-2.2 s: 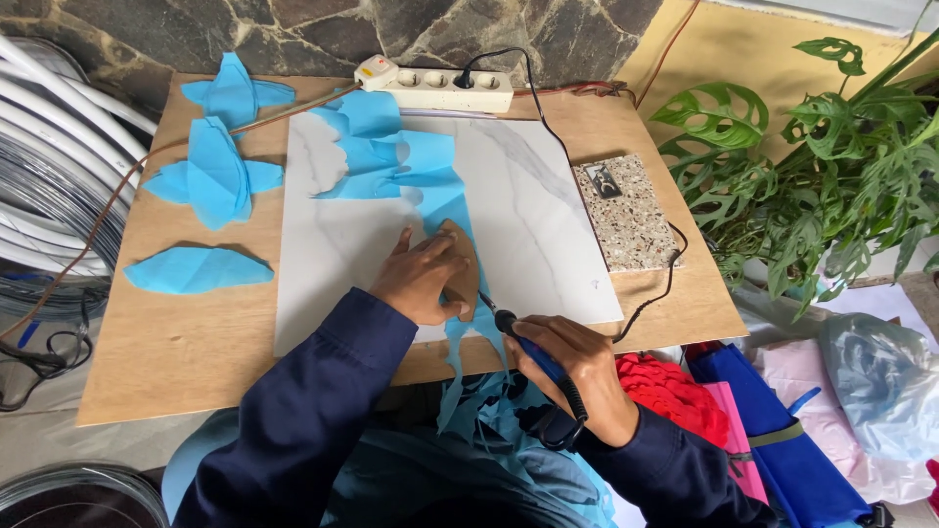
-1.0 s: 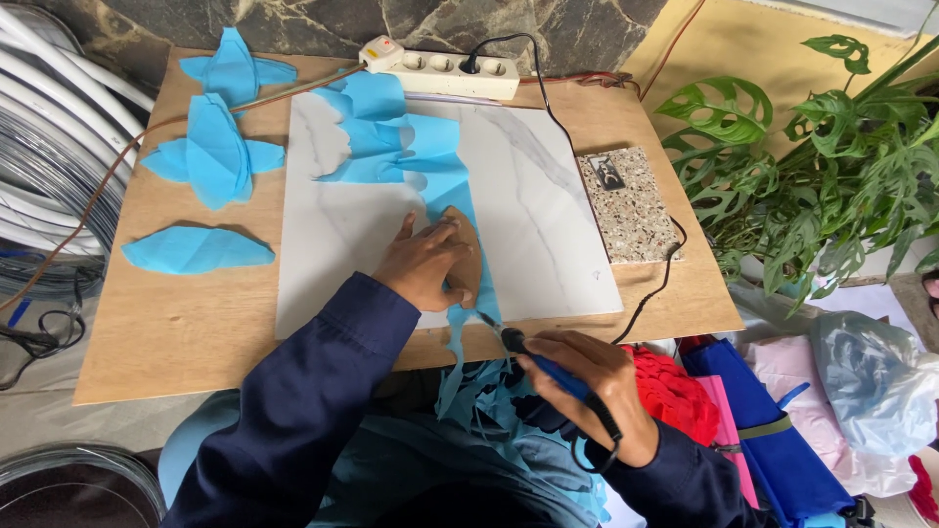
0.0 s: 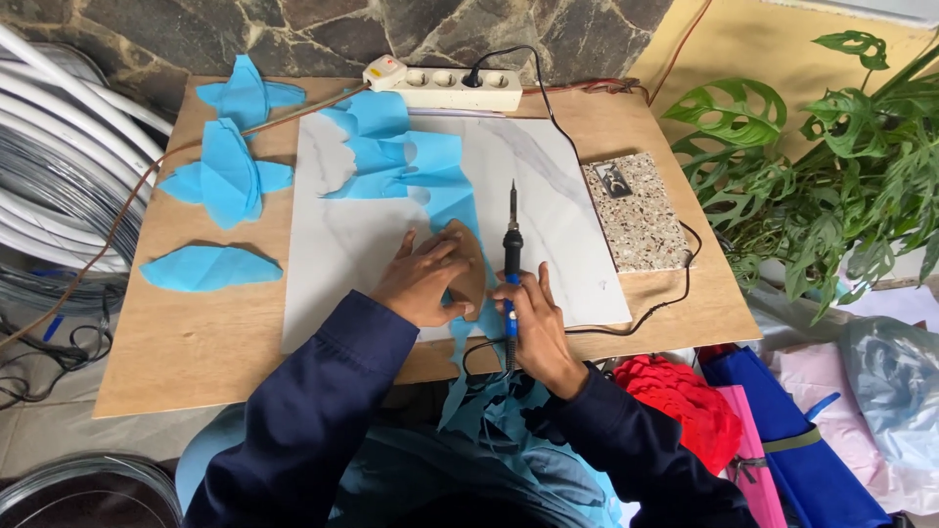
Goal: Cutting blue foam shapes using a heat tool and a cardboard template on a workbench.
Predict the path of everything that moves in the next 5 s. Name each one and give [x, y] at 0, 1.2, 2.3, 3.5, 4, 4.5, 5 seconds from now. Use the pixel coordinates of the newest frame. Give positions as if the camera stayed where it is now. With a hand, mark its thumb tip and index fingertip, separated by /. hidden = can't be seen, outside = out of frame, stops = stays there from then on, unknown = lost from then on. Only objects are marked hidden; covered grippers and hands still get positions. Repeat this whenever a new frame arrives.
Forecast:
blue and black soldering iron: [512, 274] [474, 194] [522, 74] [448, 202] [439, 208] [432, 219] [434, 231]
left hand: [468, 306]/[465, 272] [463, 304]/[469, 264] [478, 280]/[466, 277] [467, 273]/[461, 280] stops
right hand: [501, 302]/[495, 297] [468, 226]/[465, 214] [502, 74]/[491, 63] [425, 201]/[443, 201] [415, 205]/[433, 205] [411, 214]/[426, 215] [411, 225]/[425, 227]

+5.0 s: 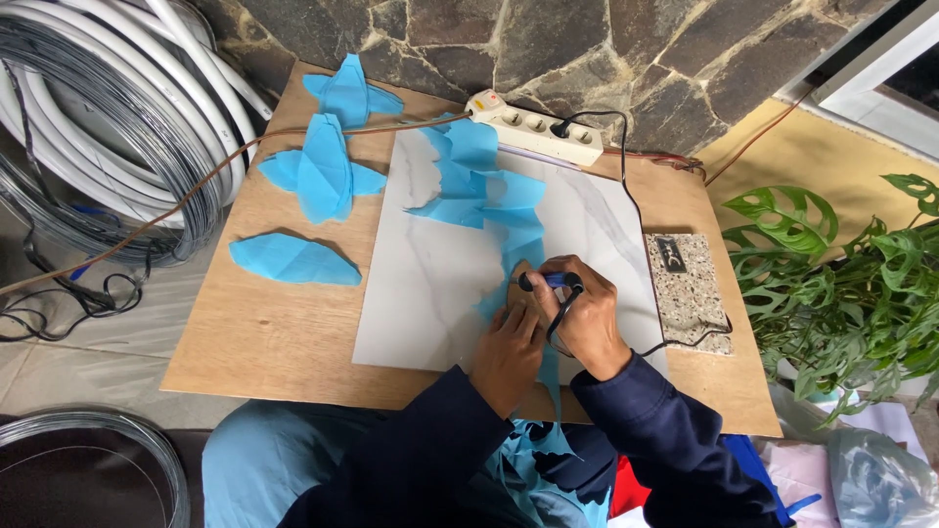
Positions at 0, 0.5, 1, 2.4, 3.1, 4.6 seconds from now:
blue and black soldering iron: [549, 280] [557, 296] [562, 303] [590, 264] [564, 256] [559, 288]
left hand: [548, 322]/[540, 325] [550, 331]/[533, 346] [527, 324]/[524, 341] [539, 336]/[529, 330] [537, 324]/[534, 321] [526, 329]/[531, 318]
right hand: [528, 270]/[539, 274] [536, 286]/[545, 291] [542, 294]/[550, 299] [578, 255]/[583, 260] [547, 244]/[558, 253] [541, 279]/[551, 286]

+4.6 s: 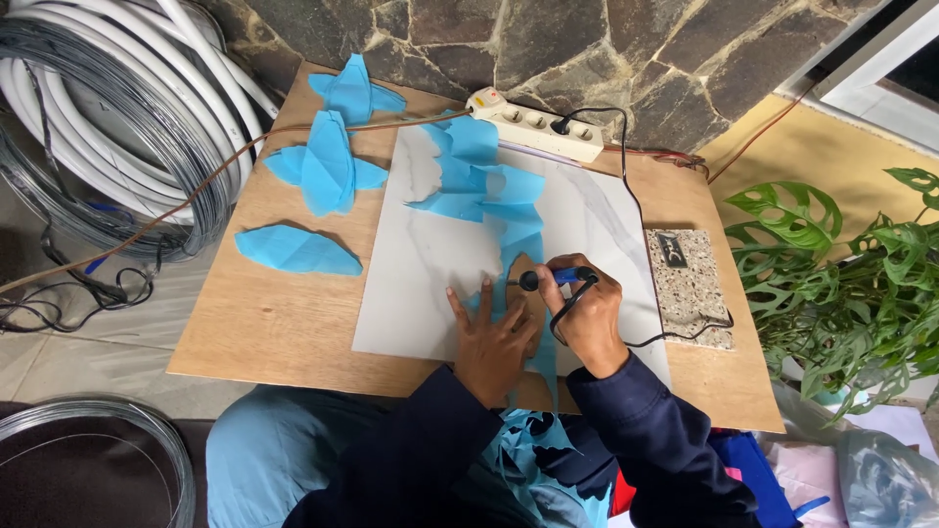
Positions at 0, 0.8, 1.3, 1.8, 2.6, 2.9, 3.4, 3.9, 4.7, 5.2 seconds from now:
blue and black soldering iron: [555, 277] [693, 372] [595, 391] [564, 367] [575, 385] [579, 396] [581, 409] [593, 428] [604, 430] [588, 407]
left hand: [523, 319]/[529, 309] [487, 311]/[522, 300] [488, 311]/[535, 277] [489, 311]/[530, 276] [489, 310]/[524, 293] [480, 309]/[520, 304] [493, 319]/[518, 307] [494, 320]/[516, 310] stops
right hand: [536, 268]/[546, 275] [702, 396]/[700, 377] [586, 393]/[590, 376] [552, 360]/[558, 354] [561, 371]/[565, 370] [563, 385]/[570, 380] [566, 398]/[573, 395] [574, 411]/[580, 409] [593, 417]/[592, 416] [575, 397]/[578, 391]

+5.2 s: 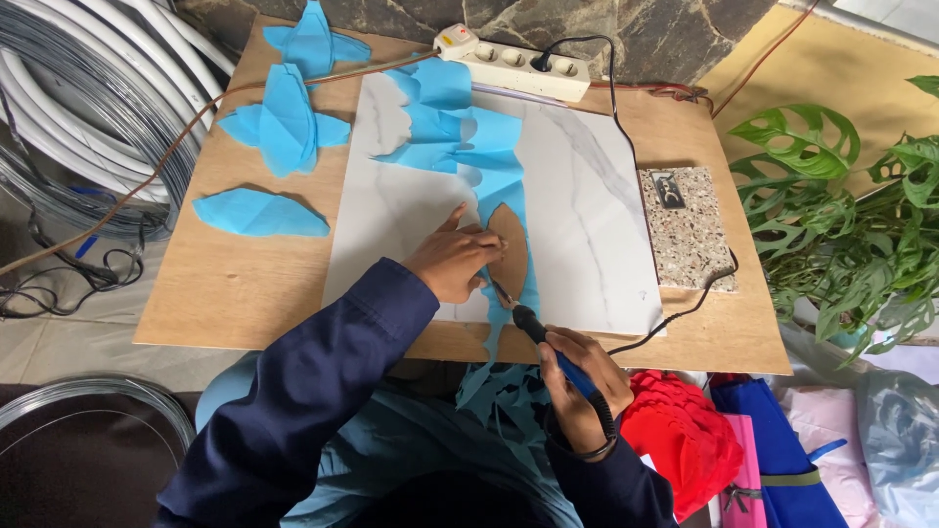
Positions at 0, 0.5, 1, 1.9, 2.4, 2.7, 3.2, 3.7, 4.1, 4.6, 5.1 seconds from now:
blue and black soldering iron: [556, 356] [576, 366] [579, 368] [586, 386] [652, 350] [656, 327] [629, 318] [626, 321] [632, 324] [647, 327] [630, 331]
left hand: [479, 282]/[499, 260] [480, 279]/[498, 263] [492, 316]/[493, 267] [492, 315]/[498, 263] [489, 314]/[504, 269] [496, 314]/[503, 276] [502, 318]/[506, 276] stops
right hand: [542, 346]/[547, 340] [564, 358]/[570, 353] [562, 358]/[567, 353] [570, 373]/[573, 371] [652, 340]/[645, 337] [655, 316]/[643, 319] [620, 306]/[619, 308] [614, 313]/[615, 313] [617, 317]/[620, 318] [628, 316]/[631, 318] [613, 322]/[615, 325]

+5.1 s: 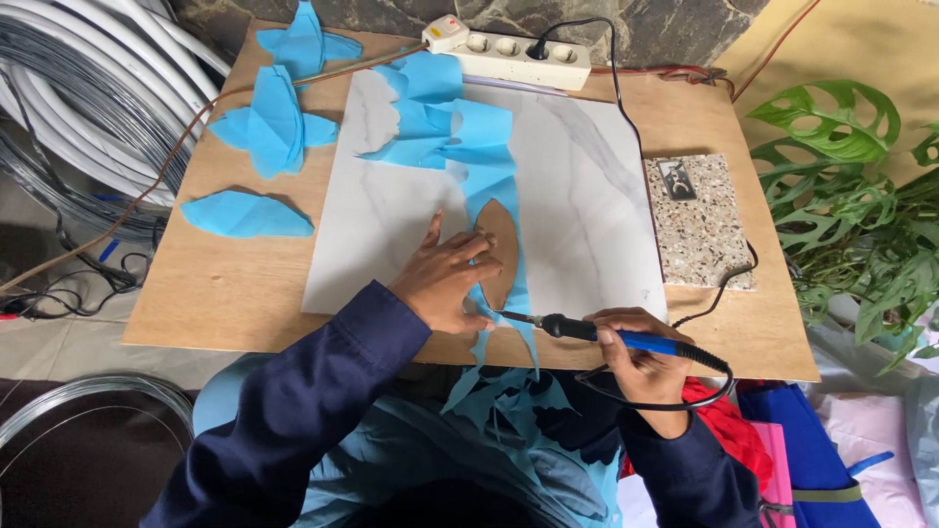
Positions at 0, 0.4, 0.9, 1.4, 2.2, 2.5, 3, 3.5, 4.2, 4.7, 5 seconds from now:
blue and black soldering iron: [615, 337] [629, 339] [742, 294] [692, 217] stops
long ragged blue foam sheet: [480, 167] [480, 167] [480, 167] [480, 167] [480, 167] [480, 167] [475, 168] [454, 162] [466, 164] [444, 184] [439, 202]
left hand: [490, 326]/[494, 277] [491, 327]/[497, 275] [491, 309]/[498, 274] [494, 303]/[489, 279] [493, 283]/[492, 255] [493, 284]/[492, 255] [501, 285]/[495, 235] [501, 285]/[495, 236] [510, 288]/[506, 230] [506, 289]/[483, 249] [493, 274]/[470, 262]
right hand: [597, 327]/[600, 330] [610, 327]/[615, 329] [742, 304]/[752, 295] [706, 233]/[692, 216] [515, 362]/[515, 322] [526, 317]/[521, 291] [501, 201]/[511, 201] [477, 193]/[495, 195] [477, 187]/[492, 177] [520, 206]/[505, 201] [482, 238]/[518, 213]

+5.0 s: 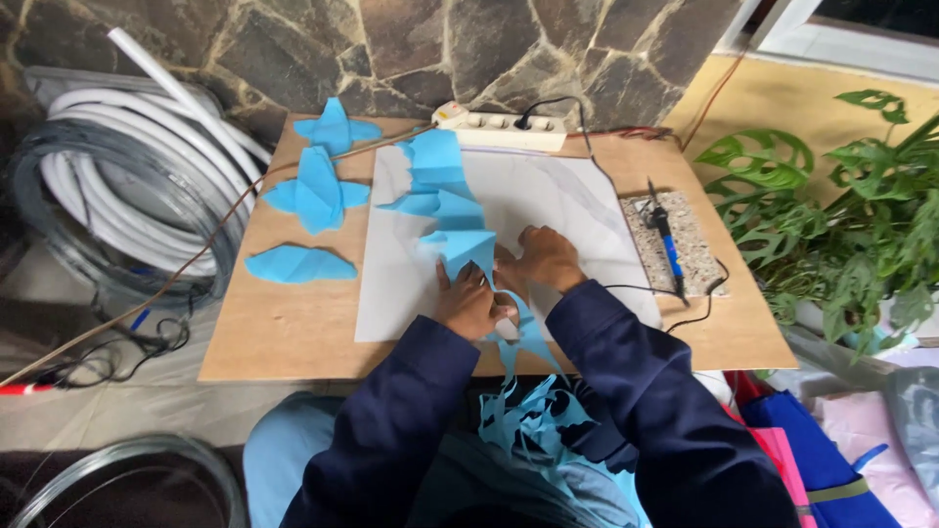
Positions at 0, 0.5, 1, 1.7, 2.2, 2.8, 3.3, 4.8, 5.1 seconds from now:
brown cardboard petal template: [509, 279] [504, 290] [575, 247] [557, 305] [541, 282] stops
long ragged blue foam sheet: [459, 239] [421, 248] [458, 239] [459, 245] [459, 245] [459, 245] [459, 245] [458, 241] [497, 259]
blue foam petal cutout: hidden hidden [558, 258] [512, 328] [490, 339] [328, 260] [306, 255] [324, 261] [324, 261]
left hand: [512, 292]/[491, 285] [425, 313]/[431, 310] [501, 313]/[504, 312] [504, 331]/[498, 333] [475, 333]/[472, 318] [294, 249]/[295, 252] [280, 244]/[280, 251] [463, 282]/[460, 260] [506, 328]/[503, 297]
right hand: [497, 266]/[523, 245] [478, 283]/[511, 246] [560, 232]/[575, 214] [566, 289]/[545, 278] [546, 281]/[532, 245] [519, 347]/[513, 319] [561, 369]/[559, 332] [568, 384]/[566, 355] [553, 345]/[551, 315]

